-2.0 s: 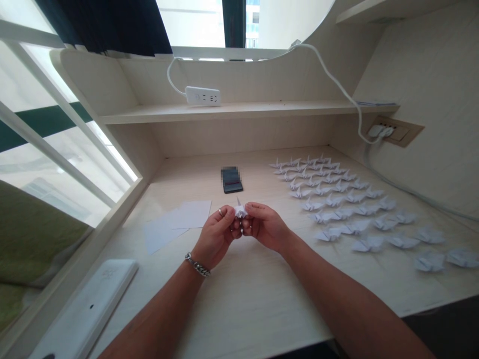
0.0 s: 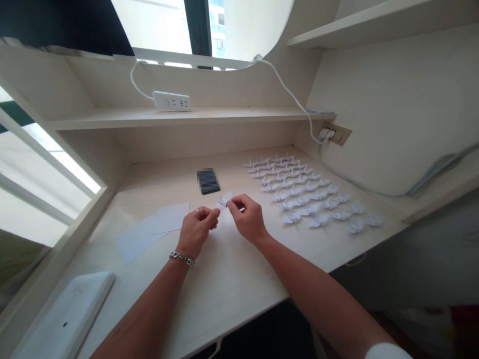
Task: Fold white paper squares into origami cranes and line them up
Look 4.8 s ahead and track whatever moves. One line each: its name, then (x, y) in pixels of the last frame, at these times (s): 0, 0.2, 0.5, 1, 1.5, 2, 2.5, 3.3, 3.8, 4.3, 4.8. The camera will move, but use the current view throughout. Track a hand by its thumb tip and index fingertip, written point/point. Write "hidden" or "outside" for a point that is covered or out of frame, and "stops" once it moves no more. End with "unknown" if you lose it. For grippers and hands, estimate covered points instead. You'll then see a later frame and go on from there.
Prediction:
white origami crane: (225, 202) (241, 208) (294, 228) (302, 230) (301, 228) (299, 229) (298, 230) (303, 230) stops
left hand: (220, 211)/(215, 220) (231, 219)/(223, 230) (242, 226)/(234, 236) (243, 225)/(235, 235) (243, 226)/(235, 235) (243, 226)/(234, 235) (243, 226)/(234, 236) (231, 223)/(224, 230) (190, 224)/(191, 223) unknown
right hand: (230, 201)/(228, 204) (251, 207)/(249, 210) (304, 235)/(300, 234) (314, 229)/(311, 232) (312, 228)/(310, 232) (310, 230)/(310, 235) (307, 230)/(310, 235) (267, 241)/(270, 251) (212, 205)/(213, 213) (208, 205)/(211, 214) (206, 207)/(208, 213)

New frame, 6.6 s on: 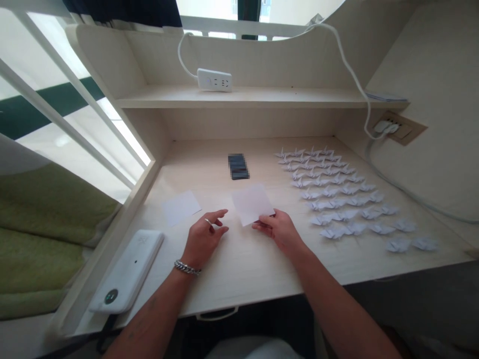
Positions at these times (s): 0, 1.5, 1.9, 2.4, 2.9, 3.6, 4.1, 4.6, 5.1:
white paper square: (252, 204) (247, 215) (246, 216) (246, 216) (247, 218) (249, 230) (249, 231) (250, 230) (248, 227)
left hand: (226, 227)/(227, 212) (228, 228)/(234, 229) (226, 228)/(231, 222) (225, 227)/(231, 220) (226, 229)/(234, 227) (233, 244)/(237, 244) (232, 245)/(237, 246) (239, 242)/(241, 242) (237, 224)/(234, 224)
right hand: (257, 217)/(260, 216) (263, 222)/(266, 218) (262, 224)/(265, 222) (262, 225)/(264, 223) (266, 231)/(260, 221) (270, 240)/(261, 238) (271, 241)/(261, 238) (267, 240)/(260, 238) (261, 223)/(261, 219)

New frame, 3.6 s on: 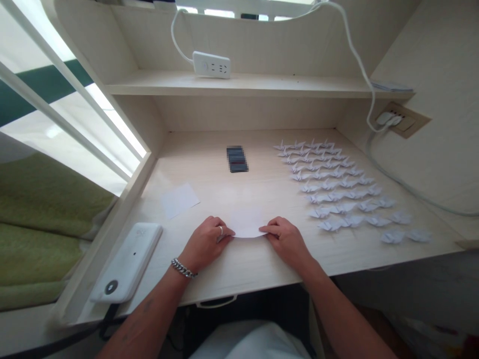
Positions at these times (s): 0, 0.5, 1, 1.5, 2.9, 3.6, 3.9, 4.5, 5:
left hand: (231, 236)/(235, 236) (230, 237)/(235, 238) (237, 234)/(239, 234) (235, 217)/(232, 217) (234, 218)/(226, 217) stops
right hand: (268, 232)/(259, 230) (269, 233)/(259, 230) (265, 232)/(258, 230) (259, 216)/(259, 212) (258, 214)/(264, 218) stops

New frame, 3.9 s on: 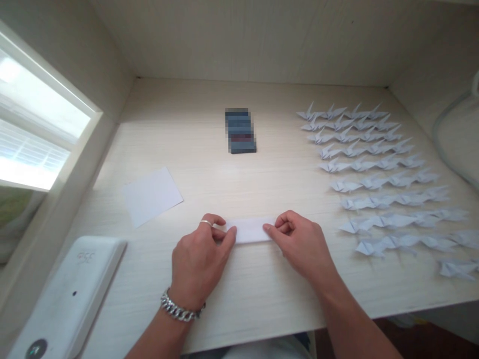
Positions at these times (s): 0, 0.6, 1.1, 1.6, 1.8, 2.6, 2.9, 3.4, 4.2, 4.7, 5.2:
left hand: (232, 229)/(223, 227) (232, 228)/(223, 227) (232, 227)/(224, 227) (232, 227)/(223, 227) (232, 227)/(223, 229) (232, 228)/(225, 232) (232, 228)/(227, 231) (233, 228)/(229, 230) (239, 232)/(229, 228) (234, 269)/(246, 248) (247, 273)/(253, 245)
right hand: (269, 226)/(277, 232) (269, 225)/(276, 231) (270, 225)/(276, 231) (270, 224)/(277, 231) (270, 224)/(277, 231) (270, 225)/(277, 232) (270, 225)/(277, 232) (270, 226)/(277, 230) (256, 247)/(246, 239) (247, 264)/(242, 242) (283, 264)/(279, 242)

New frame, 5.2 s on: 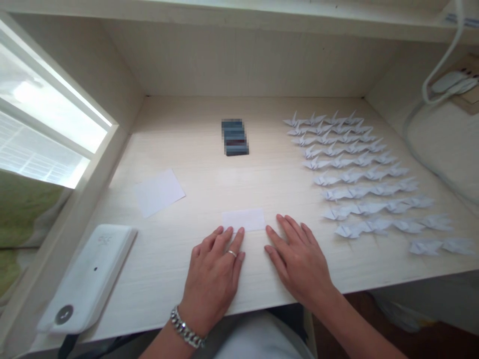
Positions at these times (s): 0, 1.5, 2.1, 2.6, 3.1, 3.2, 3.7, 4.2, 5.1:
white paper square: (244, 219) (257, 321) (246, 215) (238, 188) (244, 189) (244, 191) (244, 192) (245, 188) (247, 194)
left hand: (240, 255)/(244, 231) (240, 327)/(251, 319) (239, 213)/(235, 215) (230, 174)/(226, 192) (235, 186)/(231, 194) (237, 186)/(233, 192) (231, 180)/(231, 189) (232, 179)/(231, 187) (246, 191)/(241, 200)
right hand: (271, 247)/(267, 228) (281, 331)/(266, 326) (262, 207)/(263, 212) (249, 182)/(254, 181) (260, 182)/(257, 187) (258, 187)/(257, 187) (257, 189)/(257, 188) (261, 183)/(260, 189) (257, 182)/(260, 179)

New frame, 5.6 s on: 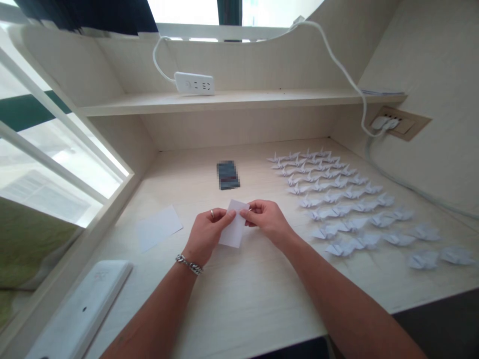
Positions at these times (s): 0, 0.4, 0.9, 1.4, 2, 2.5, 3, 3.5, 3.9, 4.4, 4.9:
white paper square: (234, 223) (237, 231) (232, 221) (237, 223) (241, 225) (241, 223) (228, 223) (226, 229) (225, 229) (222, 236) (225, 234)
left hand: (239, 214)/(238, 219) (233, 213)/(228, 216) (223, 207)/(219, 211) (213, 216)/(210, 220) (247, 211)/(246, 216) (218, 219)/(218, 223) (225, 218)/(223, 220) (229, 223)/(226, 221) (224, 222)/(225, 219) (230, 226)/(229, 223) (234, 224)/(229, 224)
right hand: (237, 214)/(241, 215) (238, 220)/(235, 224) (251, 214)/(249, 217) (244, 212)/(245, 214) (247, 209)/(248, 216) (247, 206)/(248, 213) (243, 215)/(242, 216) (240, 228)/(236, 217) (240, 225)/(238, 220) (235, 228)/(235, 224) (233, 226)/(234, 220)

